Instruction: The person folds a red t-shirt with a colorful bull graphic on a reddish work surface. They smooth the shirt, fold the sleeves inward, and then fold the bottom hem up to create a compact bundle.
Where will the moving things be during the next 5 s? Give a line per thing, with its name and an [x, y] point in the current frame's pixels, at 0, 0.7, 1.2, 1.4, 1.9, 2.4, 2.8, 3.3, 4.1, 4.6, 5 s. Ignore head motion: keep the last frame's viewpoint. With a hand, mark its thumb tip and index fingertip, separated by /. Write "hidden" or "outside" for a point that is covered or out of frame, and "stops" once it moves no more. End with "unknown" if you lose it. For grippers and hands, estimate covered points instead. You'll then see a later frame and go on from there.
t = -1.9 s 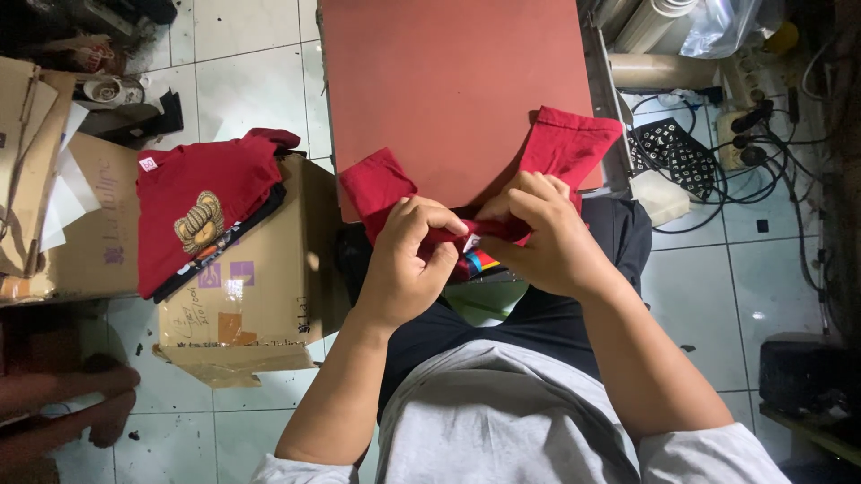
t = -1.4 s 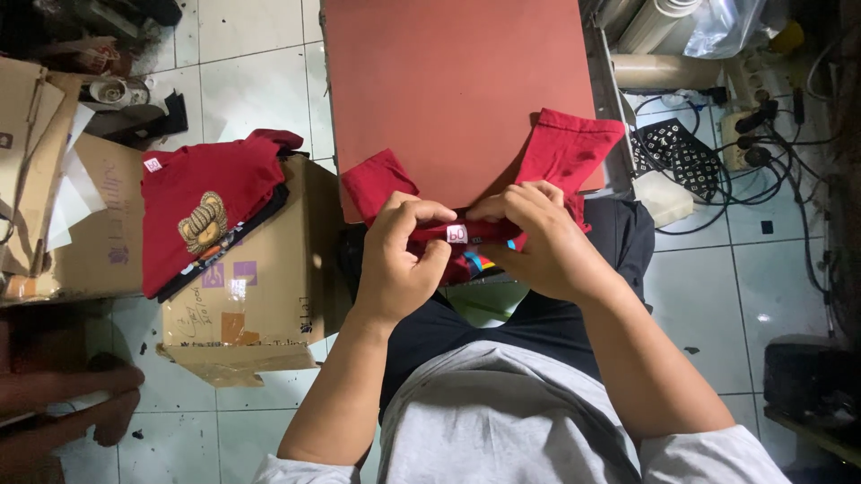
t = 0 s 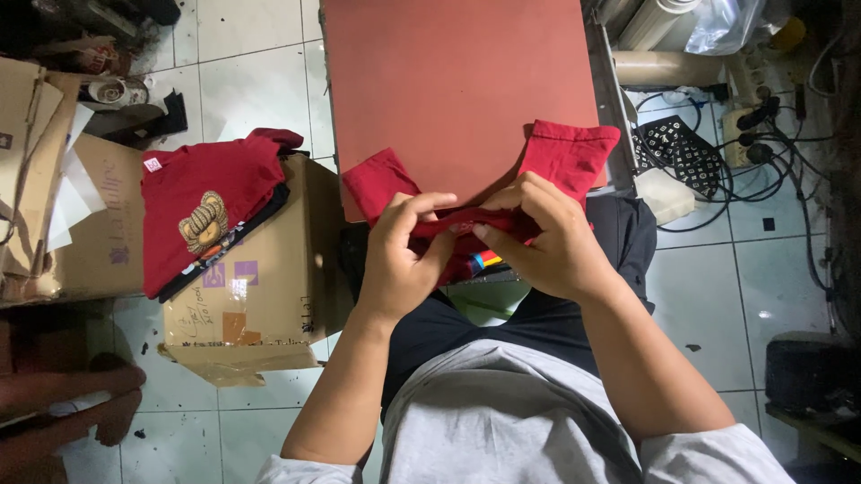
left hand: [456, 228]/[456, 200] [462, 226]/[457, 217] [458, 225]/[452, 220] [459, 225]/[456, 221] [465, 225]/[461, 224] [469, 231]/[460, 202] [467, 233]/[465, 222] [458, 226]/[457, 221] stops
right hand: [476, 230]/[480, 210] [488, 217]/[495, 203] [463, 245]/[471, 210] [471, 231]/[476, 208] stops

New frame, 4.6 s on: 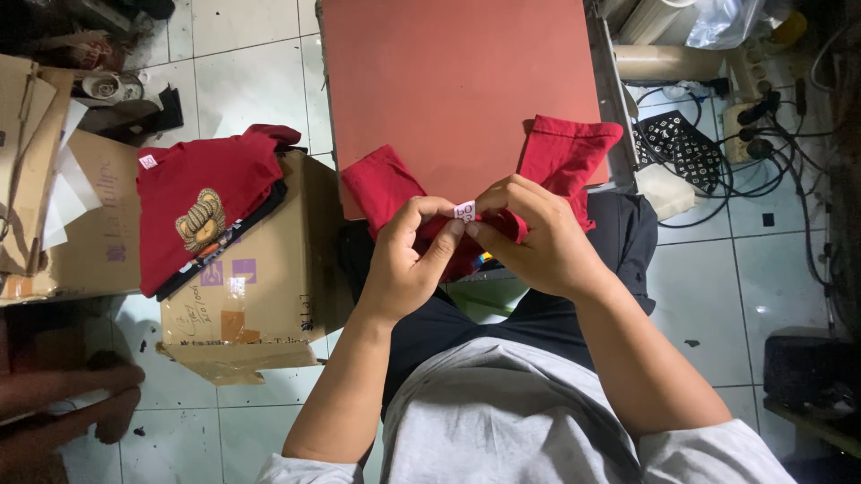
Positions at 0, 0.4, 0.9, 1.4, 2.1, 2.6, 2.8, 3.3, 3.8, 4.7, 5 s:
left hand: [457, 225]/[456, 212] [460, 225]/[460, 216] [460, 226]/[462, 218] [456, 225]/[462, 218] [450, 223]/[442, 194] [429, 214]/[419, 201] [428, 215]/[416, 205] [426, 212]/[419, 208] [427, 210]/[420, 198] [425, 217]/[420, 202] [410, 213]/[405, 208]
right hand: [476, 225]/[474, 211] [474, 225]/[472, 211] [469, 224]/[465, 195] [464, 229]/[466, 210] [492, 220]/[488, 192] [496, 207]/[495, 178] [487, 211]/[485, 186] [501, 220]/[498, 195] [491, 218]/[485, 192] stops

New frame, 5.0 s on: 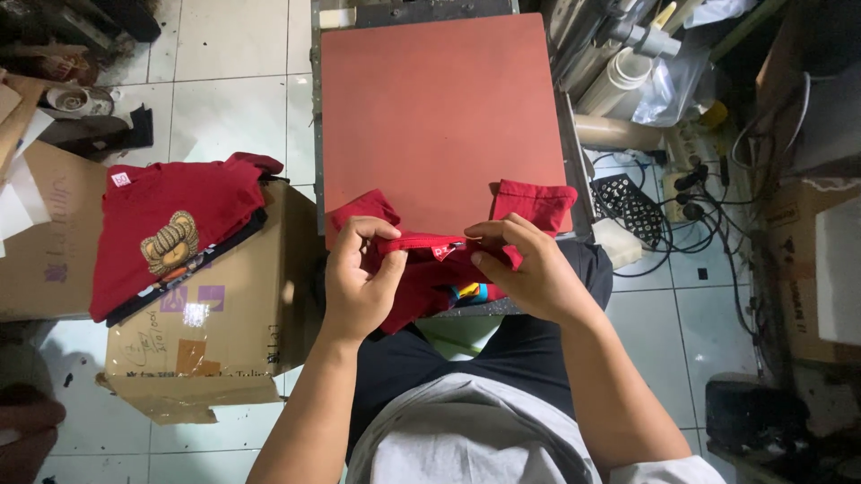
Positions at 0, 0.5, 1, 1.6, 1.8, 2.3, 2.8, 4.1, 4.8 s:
red t-shirt with bull graphic: [441, 272] [442, 272] [449, 263] [455, 258] [455, 259] [459, 267] [460, 267] [453, 269] [447, 268]
left hand: [397, 244]/[394, 239] [400, 252]/[399, 227] [463, 287]/[464, 236] [446, 256]/[441, 239] [458, 261]/[447, 240] [450, 257]/[453, 239] [452, 254]/[451, 246] [427, 243]/[409, 230] [416, 252]/[412, 242]
right hand: [474, 257]/[468, 232] [483, 255]/[484, 229] [466, 272]/[454, 242] [447, 279]/[449, 253] [460, 262]/[464, 250] [468, 249]/[467, 240] [467, 248]/[462, 230] [480, 245]/[470, 230] [480, 243]/[470, 233]

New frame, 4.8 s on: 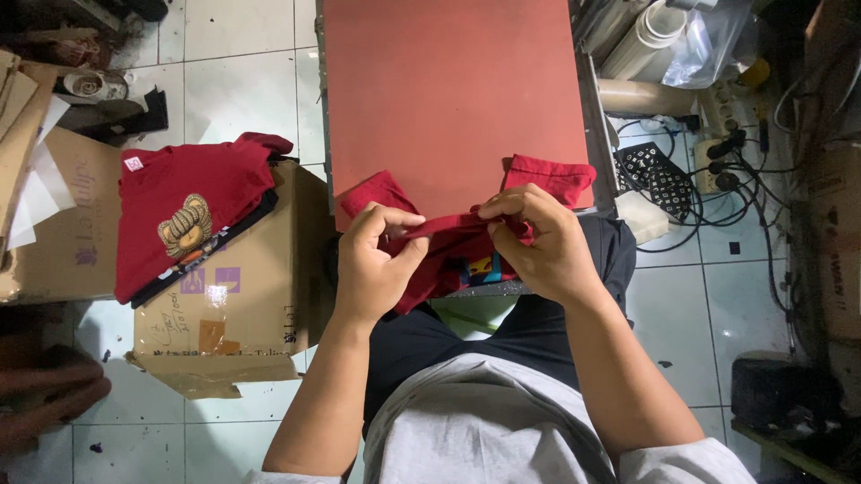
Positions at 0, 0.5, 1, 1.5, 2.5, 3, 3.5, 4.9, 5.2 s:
left hand: [426, 235]/[422, 225] [470, 252]/[459, 216] [454, 236]/[451, 224] [461, 240]/[454, 230] [467, 247]/[458, 235] [463, 245]/[455, 234] [463, 245]/[458, 235] [450, 241]/[453, 232] [443, 232]/[446, 225]
right hand: [492, 224]/[482, 215] [485, 229]/[476, 219] [488, 225]/[483, 218] [477, 232]/[473, 216] [477, 237]/[474, 227] [480, 234]/[475, 223] [469, 245]/[465, 232] [462, 245]/[464, 227] [487, 227]/[490, 215]

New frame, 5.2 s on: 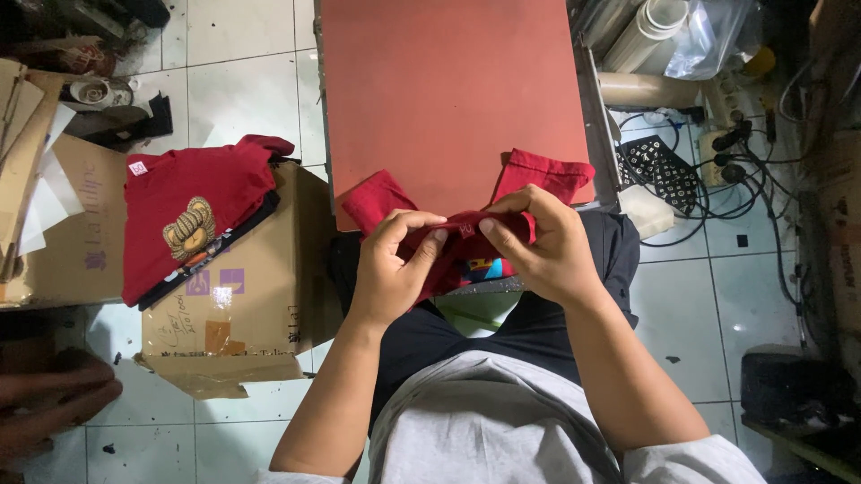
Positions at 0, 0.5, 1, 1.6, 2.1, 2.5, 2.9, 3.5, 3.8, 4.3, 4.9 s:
left hand: [442, 230]/[445, 222] [451, 241]/[452, 232] [455, 240]/[450, 230] [455, 240]/[451, 231] [459, 241]/[453, 233] [454, 239]/[449, 230] [455, 242]/[452, 234] [447, 240]/[451, 227] [449, 248]/[454, 233] [449, 250]/[456, 233] [451, 255]/[455, 239]
right hand: [486, 224]/[489, 211] [469, 241]/[462, 224] [473, 238]/[469, 214] [478, 243]/[474, 224] [472, 234]/[466, 212] [479, 233]/[476, 215] [470, 241]/[464, 219] [472, 237]/[466, 208] [467, 244]/[458, 220] [470, 248]/[463, 227] [471, 255]/[464, 234]

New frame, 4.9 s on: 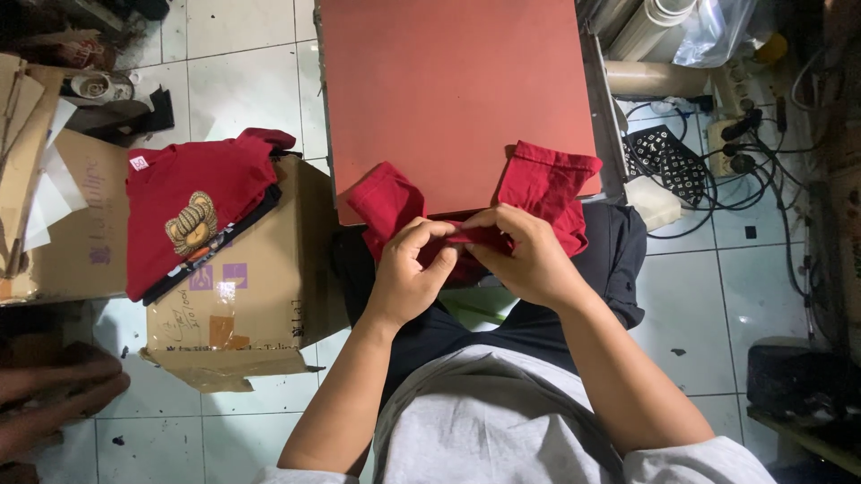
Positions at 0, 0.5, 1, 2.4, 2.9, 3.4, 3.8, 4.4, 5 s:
red t-shirt with bull graphic: [468, 239] [464, 240] [463, 239] [467, 239] [472, 237] [467, 238] [456, 244] [459, 240] [467, 128]
left hand: [453, 248]/[457, 232] [453, 245]/[454, 230] [447, 233]/[453, 225] [459, 239]/[443, 223] [470, 244]/[460, 222] [454, 230]/[448, 215] [423, 217]/[425, 214] [385, 203]/[367, 200] [386, 91]/[313, 6]
right hand: [473, 248]/[466, 226] [469, 245]/[461, 220] [471, 234]/[467, 212] [477, 232]/[468, 210] [486, 236]/[472, 213] [486, 221]/[485, 204] [494, 217]/[490, 201] [554, 223]/[560, 203] [578, 28]/outside

